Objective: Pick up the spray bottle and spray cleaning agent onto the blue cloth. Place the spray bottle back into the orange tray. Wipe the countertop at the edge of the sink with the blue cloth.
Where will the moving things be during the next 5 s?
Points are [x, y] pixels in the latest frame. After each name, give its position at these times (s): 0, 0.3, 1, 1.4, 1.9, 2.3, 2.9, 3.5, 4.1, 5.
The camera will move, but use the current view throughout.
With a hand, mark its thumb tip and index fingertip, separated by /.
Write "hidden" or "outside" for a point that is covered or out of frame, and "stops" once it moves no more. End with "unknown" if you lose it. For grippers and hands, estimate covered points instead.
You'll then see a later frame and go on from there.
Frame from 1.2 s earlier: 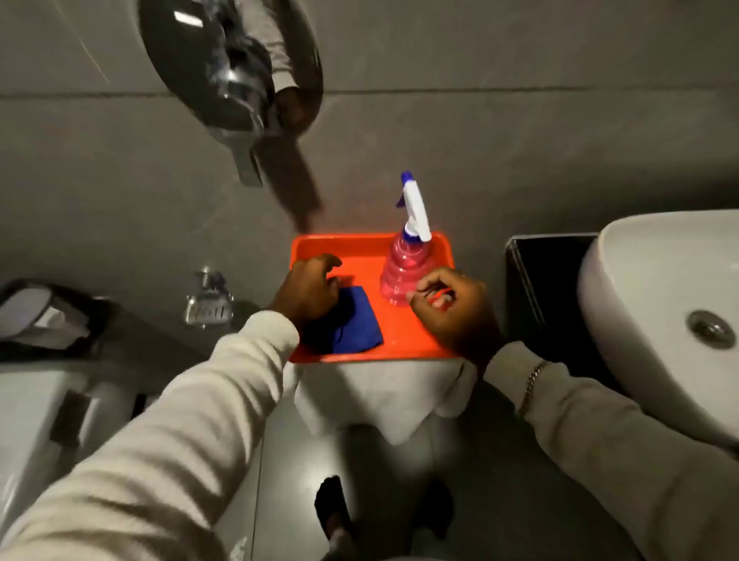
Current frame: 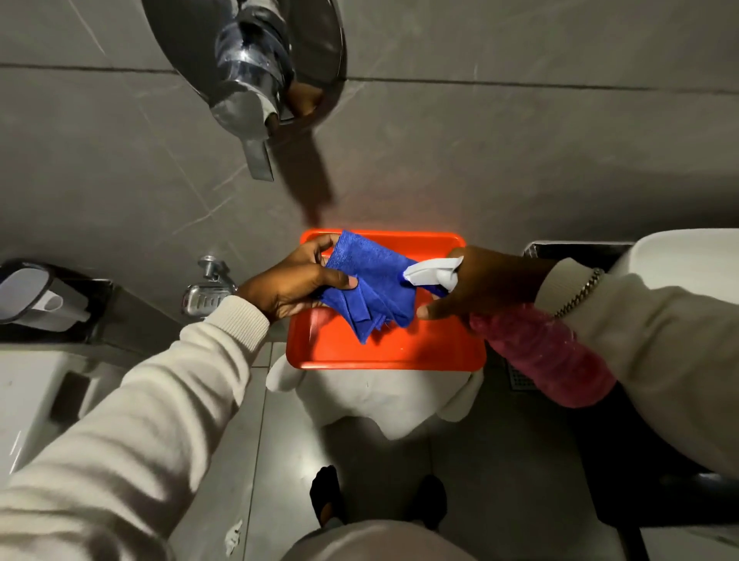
pink spray bottle: [514, 333] [516, 342] [495, 313] [417, 257] [408, 251] stops
blue cloth: [369, 285] [381, 306] [371, 313] [351, 330] [426, 337] [662, 490] [714, 508] [715, 501] outside outside
left hand: [352, 287]/[361, 249] [362, 308]/[378, 267] [348, 317]/[360, 269] [329, 333]/[343, 289] [406, 335]/[424, 298] [625, 425]/[652, 383] outside outside outside outside
right hand: [422, 316]/[403, 278] [424, 339]/[401, 292] [424, 280]/[418, 263] [417, 209]/[412, 193] [491, 272]/[441, 265] [660, 494]/[673, 470] [668, 495]/[687, 473] [665, 488]/[682, 467] outside outside

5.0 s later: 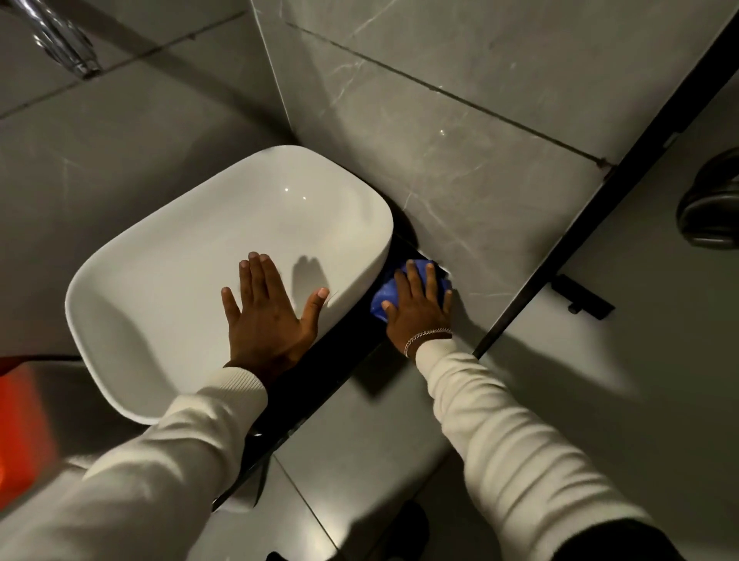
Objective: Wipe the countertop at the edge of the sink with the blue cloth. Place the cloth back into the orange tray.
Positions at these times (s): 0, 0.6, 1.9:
blue cloth: [410, 289] [416, 279] outside
left hand: [319, 292]/[260, 258] [316, 286]/[261, 251] outside
right hand: [387, 303]/[399, 271] [395, 300]/[411, 269] outside

